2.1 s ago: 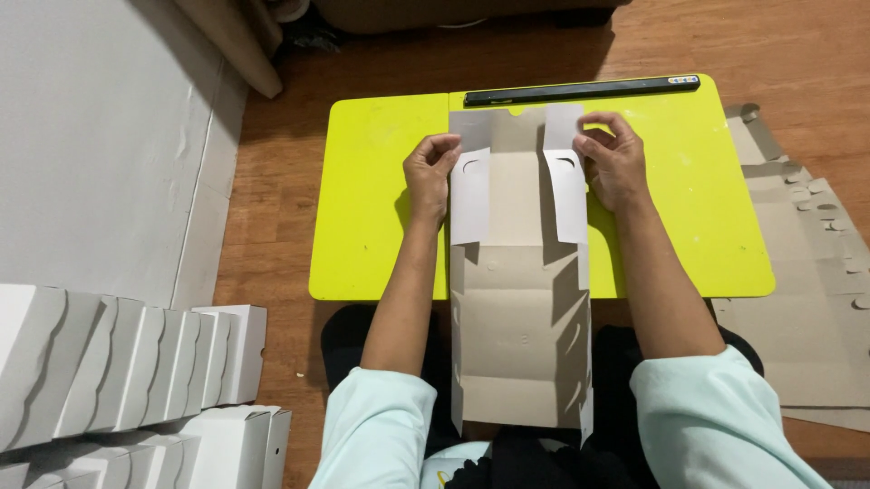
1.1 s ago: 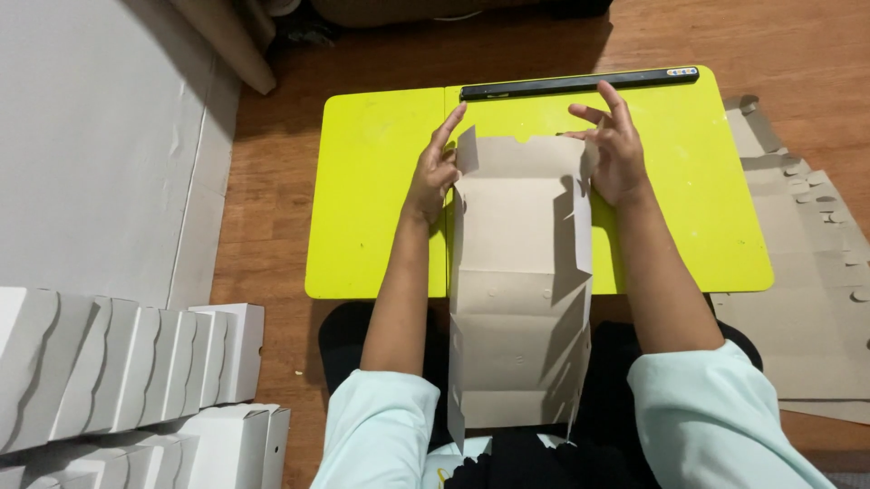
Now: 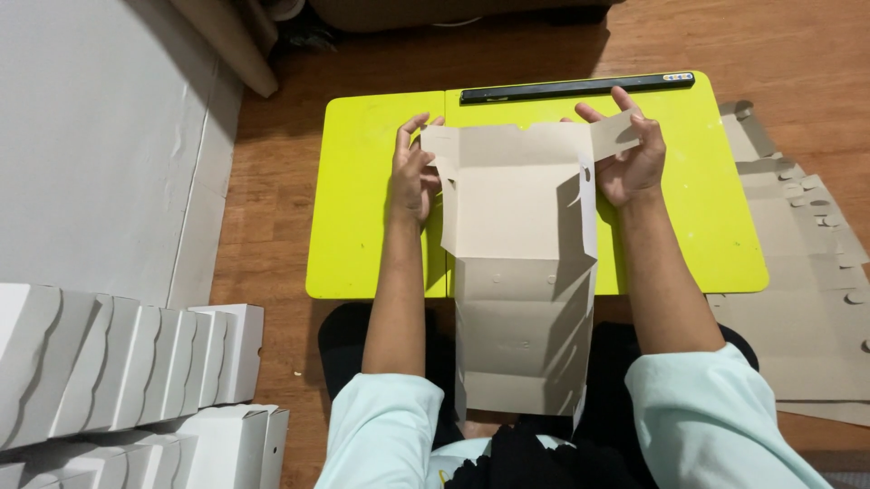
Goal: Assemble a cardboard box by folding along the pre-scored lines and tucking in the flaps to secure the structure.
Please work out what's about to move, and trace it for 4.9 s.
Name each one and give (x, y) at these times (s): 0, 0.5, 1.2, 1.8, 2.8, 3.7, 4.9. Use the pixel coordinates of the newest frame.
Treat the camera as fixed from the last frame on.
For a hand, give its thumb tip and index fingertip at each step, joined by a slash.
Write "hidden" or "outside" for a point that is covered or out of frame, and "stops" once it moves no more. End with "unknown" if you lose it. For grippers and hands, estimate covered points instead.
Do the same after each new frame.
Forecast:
white and beige cardboard box blank: (523, 274) (527, 273) (527, 274) (523, 268) (526, 253) (524, 249) (516, 254)
left hand: (437, 154)/(427, 120) (443, 161)/(461, 148) (443, 173)/(468, 159) (453, 168)/(463, 135) (432, 173)/(396, 123) (423, 170)/(411, 133) (420, 152)/(423, 127)
right hand: (632, 114)/(614, 93) (622, 117)/(607, 94) (613, 124)/(626, 101) (583, 139)/(587, 126) (604, 153)/(624, 101) (617, 148)/(632, 109) (614, 160)/(603, 140)

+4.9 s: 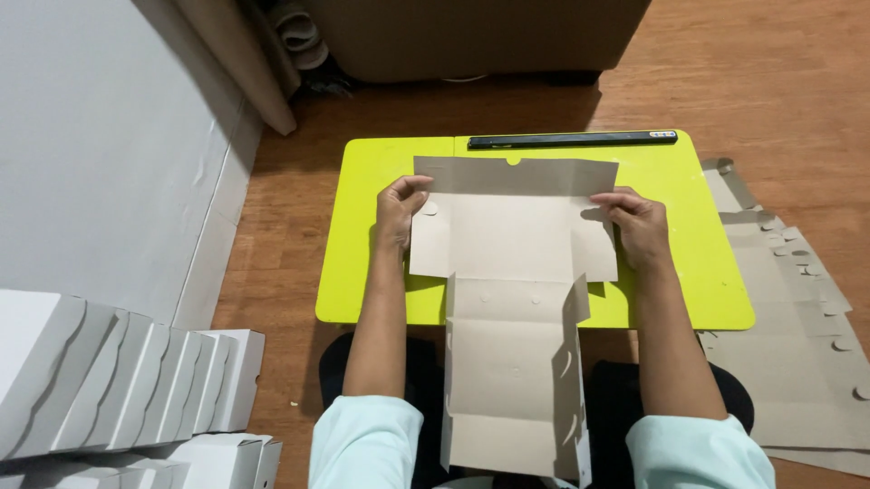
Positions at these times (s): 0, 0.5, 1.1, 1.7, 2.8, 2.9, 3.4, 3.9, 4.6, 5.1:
left hand: (427, 200)/(431, 179) (430, 194)/(411, 159) (444, 201)/(437, 177) (450, 203)/(449, 185) (436, 200)/(437, 149) (433, 199)/(452, 148) (476, 208)/(500, 191) (492, 231)/(503, 226) (487, 246)/(495, 222) (491, 242)/(496, 217)
right hand: (604, 216)/(594, 198) (608, 210)/(608, 203) (603, 204)/(619, 179) (603, 200)/(601, 173) (590, 199)/(586, 183) (588, 201)/(582, 185) (590, 207)/(585, 173) (565, 214)/(546, 201) (532, 251)/(524, 223) (508, 248)/(499, 217)

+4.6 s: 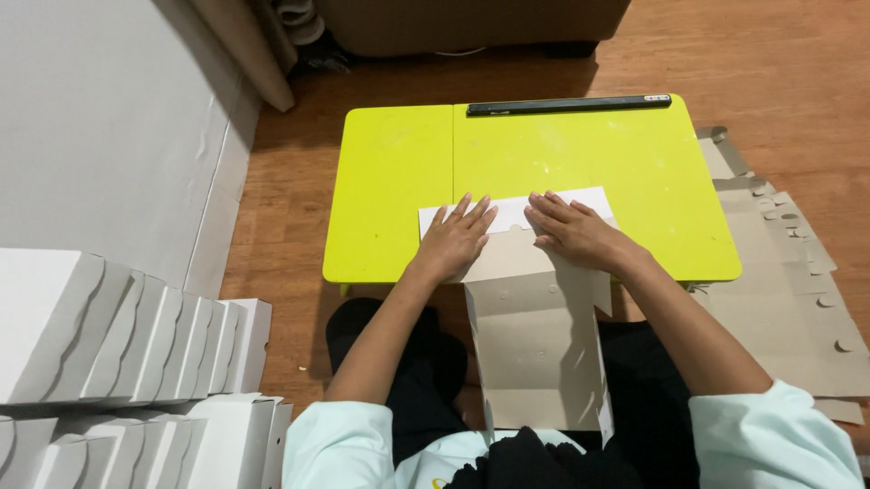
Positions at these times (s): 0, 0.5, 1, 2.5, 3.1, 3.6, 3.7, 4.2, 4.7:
white and beige cardboard box blank: (530, 291) (531, 286) (528, 288) (509, 184) (506, 167) (517, 169) stops
left hand: (488, 236)/(495, 212) (491, 232)/(496, 207) (454, 232)/(448, 207) (491, 180)/(485, 144) (449, 179)/(451, 156) (449, 189)/(465, 136) (449, 188)/(456, 138) (445, 191)/(450, 170) (445, 198)/(451, 184)
right hand: (532, 241)/(524, 212) (509, 238)/(499, 206) (594, 205)/(587, 189) (569, 175)/(579, 144) (596, 185)/(607, 136) (606, 174)/(607, 134) (606, 174)/(606, 133) (607, 174)/(603, 137) (610, 171)/(606, 142)

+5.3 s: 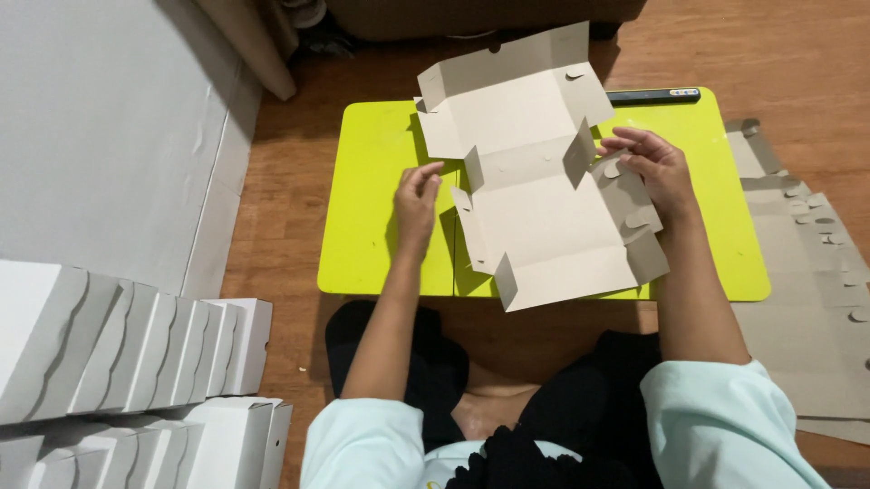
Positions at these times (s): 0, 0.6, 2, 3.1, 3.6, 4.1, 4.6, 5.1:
white and beige cardboard box blank: (525, 166) (523, 160) (520, 149) (521, 143) (520, 139) stops
left hand: (437, 181)/(443, 168) (332, 183)/(340, 203) (528, 177)/(508, 151) (528, 169)/(491, 144) (527, 166)/(485, 143) (530, 170)/(490, 143) (484, 154)/(468, 131) (473, 160)/(466, 134)
right hand: (621, 162)/(615, 129) (621, 156)/(617, 126) (613, 171)/(601, 142) (536, 156)/(542, 137) (536, 158)/(561, 137) (534, 159)/(557, 137) (541, 148)/(558, 133) (539, 236)/(525, 211)

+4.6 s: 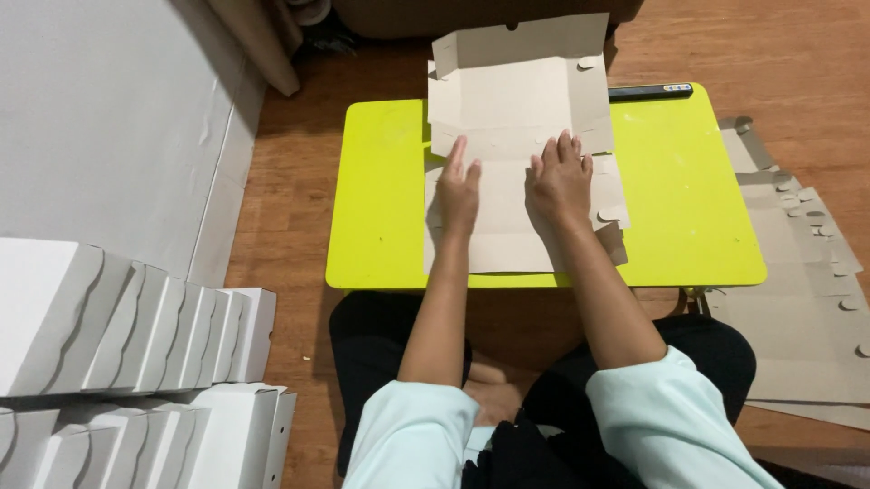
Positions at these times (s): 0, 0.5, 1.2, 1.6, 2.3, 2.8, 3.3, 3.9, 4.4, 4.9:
white and beige cardboard box blank: (518, 143) (520, 142) (522, 138) (510, 137) (503, 142) (500, 142) (499, 136) (506, 129) stops
left hand: (479, 160)/(463, 137) (468, 165)/(461, 140) (426, 268)/(414, 257) (442, 258)/(432, 262) (446, 270)/(444, 237) (448, 257)/(446, 220) (446, 215)/(447, 218) (442, 190)/(443, 209) (550, 207)/(554, 193) (574, 192)/(567, 198)
right hand: (535, 154)/(552, 140) (534, 241)/(520, 216) (618, 272)/(642, 249) (597, 262)/(603, 256) (591, 257)/(596, 260) (594, 245)/(595, 248) (585, 200)/(595, 203) (583, 181)/(588, 186) (587, 180)/(592, 183) (608, 171)/(607, 191)

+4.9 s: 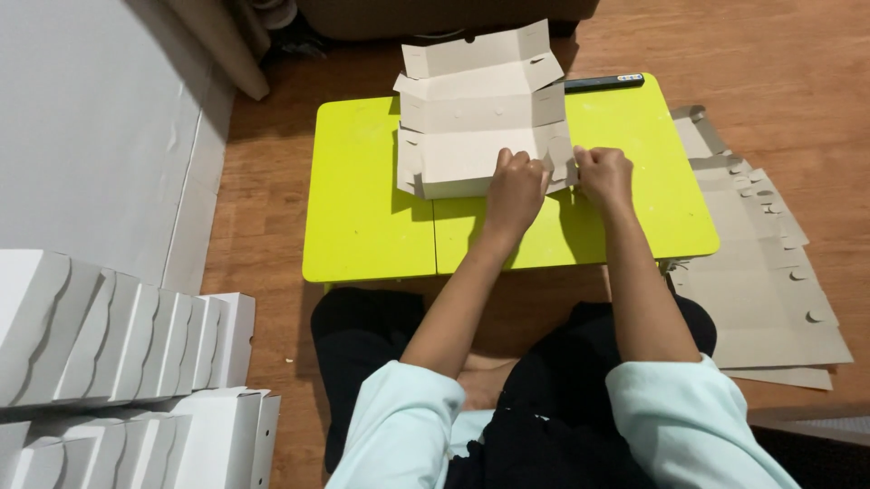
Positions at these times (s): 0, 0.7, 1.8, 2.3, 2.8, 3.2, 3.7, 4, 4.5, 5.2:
white and beige cardboard box blank: (480, 114) (481, 108) (507, 116) (505, 117) (510, 117) (507, 115) stops
left hand: (542, 173)/(537, 179) (543, 172)/(538, 190) (530, 174)/(526, 183) (533, 173)/(532, 190) (532, 175)/(526, 195) (538, 178)/(534, 196) (539, 182)/(534, 165) (534, 178)/(532, 166) (530, 178)/(527, 169) (530, 179)/(527, 171)
right hand: (574, 154)/(574, 173) (561, 167)/(556, 153) (568, 178)/(573, 144) (554, 184)/(553, 158) (556, 186)/(555, 159) (541, 191)/(542, 167) (538, 192)/(542, 170) (544, 189)/(547, 166) (545, 187)/(553, 158) (545, 189)/(554, 160)

